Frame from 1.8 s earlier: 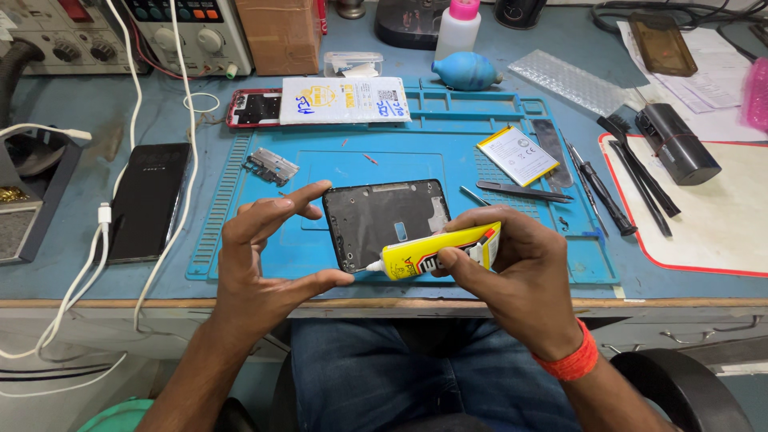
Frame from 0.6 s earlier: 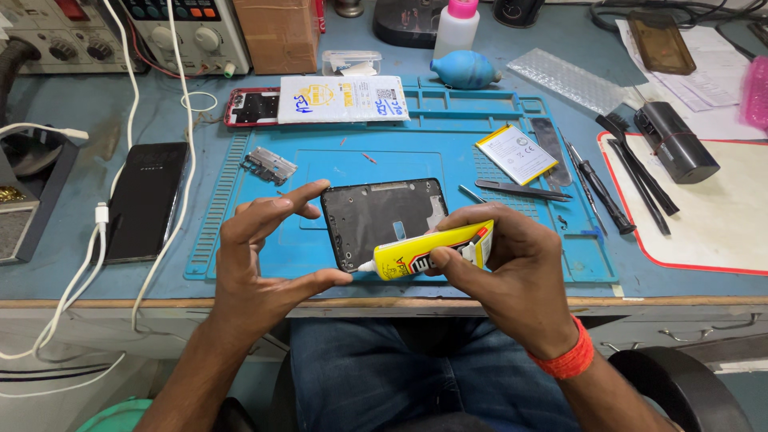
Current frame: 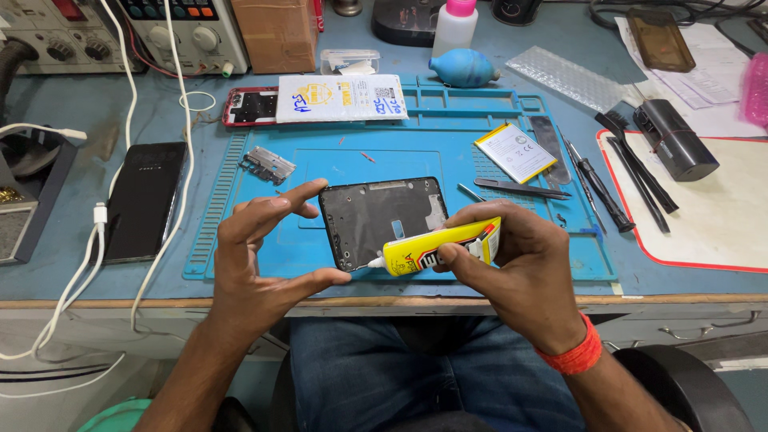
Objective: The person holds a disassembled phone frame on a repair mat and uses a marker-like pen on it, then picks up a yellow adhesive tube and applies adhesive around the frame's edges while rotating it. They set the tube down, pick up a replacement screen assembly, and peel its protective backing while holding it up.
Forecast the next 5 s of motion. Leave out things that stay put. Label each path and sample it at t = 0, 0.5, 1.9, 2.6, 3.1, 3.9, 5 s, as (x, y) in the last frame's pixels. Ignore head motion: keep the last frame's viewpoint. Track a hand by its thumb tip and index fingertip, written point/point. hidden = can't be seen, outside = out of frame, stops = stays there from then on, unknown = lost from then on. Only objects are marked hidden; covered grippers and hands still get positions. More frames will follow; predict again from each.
yellow adhesive tube: (439, 248) (446, 246) hidden (456, 242) (463, 240) (467, 239) (473, 235)

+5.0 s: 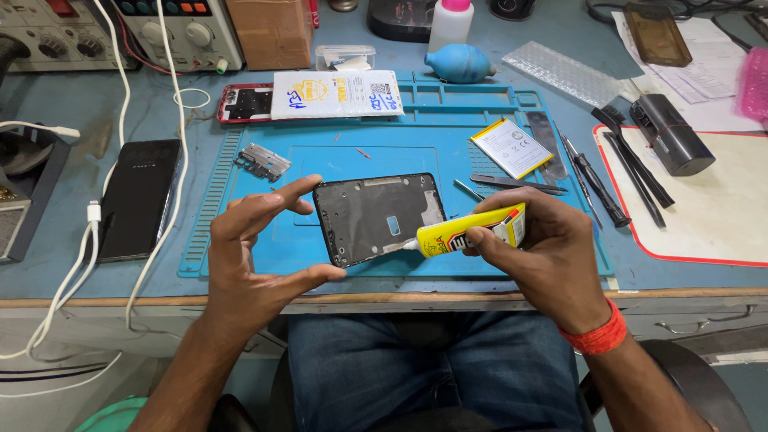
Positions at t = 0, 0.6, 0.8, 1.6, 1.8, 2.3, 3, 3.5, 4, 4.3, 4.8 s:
yellow adhesive tube: (470, 232) (472, 231) (473, 231) (472, 229) (470, 228) (467, 228) (479, 226) (478, 226) (475, 225) (480, 222) (483, 221)
right hand: (474, 234)/(476, 209) (473, 233)/(477, 209) (476, 231)/(478, 208) (475, 230)/(476, 207) (474, 231)/(475, 208) (471, 232)/(472, 208) (482, 226)/(482, 205) (480, 228)/(481, 203) (479, 226)/(481, 200) (483, 224)/(484, 197) (486, 224)/(486, 197)

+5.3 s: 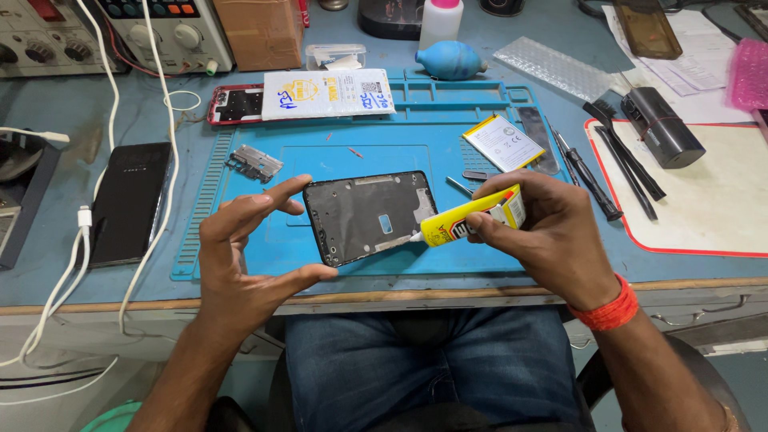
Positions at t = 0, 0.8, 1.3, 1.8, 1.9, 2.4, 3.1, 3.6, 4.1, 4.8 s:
yellow adhesive tube: (472, 218) (478, 216) (485, 213) (481, 214) (482, 214) (490, 210) (487, 212) (494, 208) stops
right hand: (475, 221)/(476, 194) (481, 218)/(481, 193) (486, 215)/(486, 191) (484, 216)/(485, 191) (485, 215)/(485, 191) (490, 212)/(490, 188) (488, 215)/(488, 191) (495, 212)/(493, 187) stops

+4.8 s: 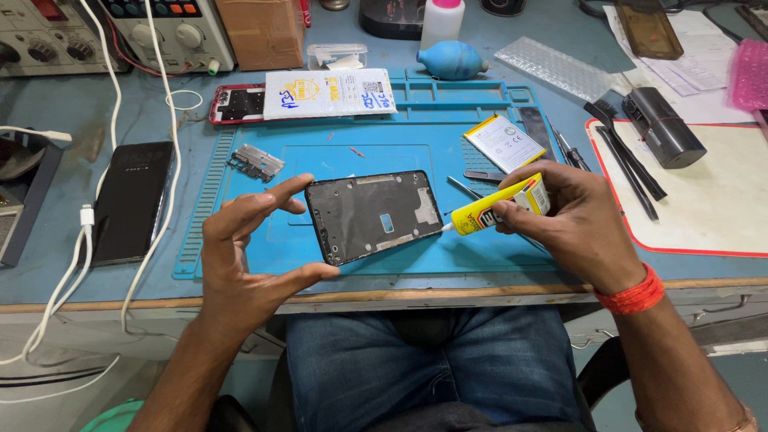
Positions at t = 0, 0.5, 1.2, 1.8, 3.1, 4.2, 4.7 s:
black phone frame: (372, 216) (373, 216) (371, 215) (368, 215) (399, 225) stops
yellow adhesive tube: (499, 205) (496, 206) (504, 205) (535, 180) (514, 184) (287, 237) (373, 269)
small white tube cap: hidden hidden hidden (347, 180) (347, 180) (347, 180) (378, 139)
left hand: (339, 280)/(273, 199) (338, 279)/(273, 200) (336, 273)/(269, 194) (320, 263)/(263, 184) (340, 271)/(312, 204) (268, 207)/(298, 171) (381, 251)/(407, 223)
right hand: (500, 208)/(499, 188) (497, 209)/(496, 188) (504, 206)/(504, 187) (554, 174)/(544, 159) (540, 177)/(526, 157) (364, 171)/(358, 155) (396, 142)/(381, 127)

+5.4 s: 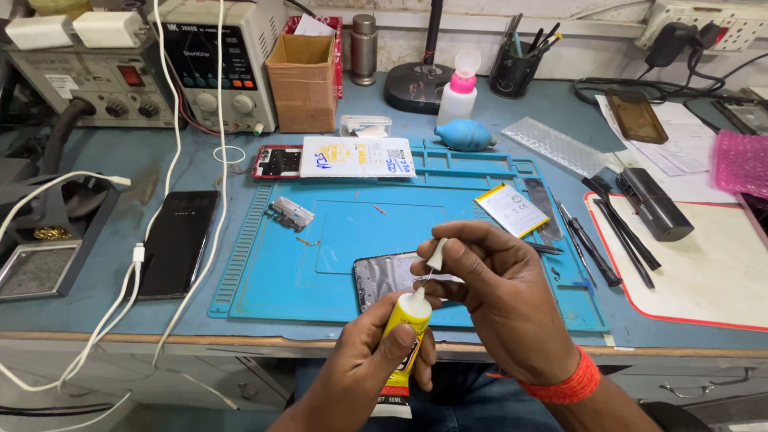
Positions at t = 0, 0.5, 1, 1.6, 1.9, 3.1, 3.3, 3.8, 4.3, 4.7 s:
yellow adhesive tube: (401, 352) (402, 351) (402, 356) (433, 360) (450, 384) (434, 423) (441, 378) (430, 238) (500, 168) (496, 165)
small white tube cap: (438, 254) (439, 256) (443, 261) (476, 332) (482, 364) (480, 371) (467, 358) (366, 179) (452, 161) (467, 150)
left hand: (409, 325)/(435, 315) (411, 327)/(439, 308) (415, 328)/(442, 309) (449, 366)/(460, 354) (466, 387)/(464, 393) (458, 383)/(473, 409) (454, 386)/(446, 381) (393, 204)/(399, 197) (360, 206)/(342, 167) (364, 204)/(358, 128)
right hand: (458, 246)/(438, 234) (460, 248)/(440, 237) (457, 257)/(442, 244) (485, 340)/(477, 319) (491, 354)/(500, 353) (480, 377)/(483, 364) (475, 364)/(484, 357) (442, 265)/(426, 215) (507, 163)/(510, 152) (474, 171)/(481, 147)

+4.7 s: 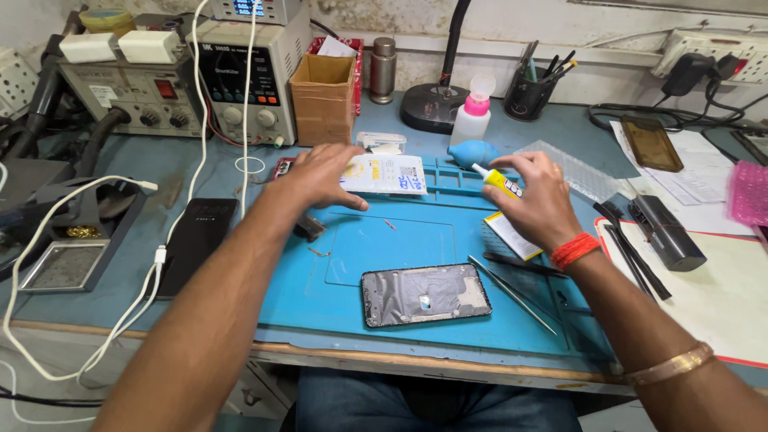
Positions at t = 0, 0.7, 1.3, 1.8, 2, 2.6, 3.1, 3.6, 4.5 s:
yellow adhesive tube: (506, 186) (506, 191) (525, 199) stops
white labeled screen pouch: (374, 173) (378, 172) (412, 188) (405, 141) (405, 151) (380, 182) (323, 181) (386, 202) (392, 202)
green-backed replacement screen: hidden hidden hidden hidden (395, 116) (461, 176) (477, 163) (465, 154) (391, 175)
left hand: (376, 217)/(374, 144) (363, 206)/(375, 128) (375, 220)/(410, 142) (409, 184)/(355, 54) (434, 185)/(399, 77) (410, 222)/(446, 127) (358, 213)/(376, 131) (420, 226)/(412, 142) (391, 184)/(397, 178)
right hand: (485, 190)/(493, 167) (479, 201)/(485, 176) (439, 240)/(443, 154) (423, 221)/(437, 159) (416, 229)/(425, 163) (455, 184)/(439, 186) (529, 159)/(509, 166) (517, 148)/(498, 155) (431, 157)/(422, 159)

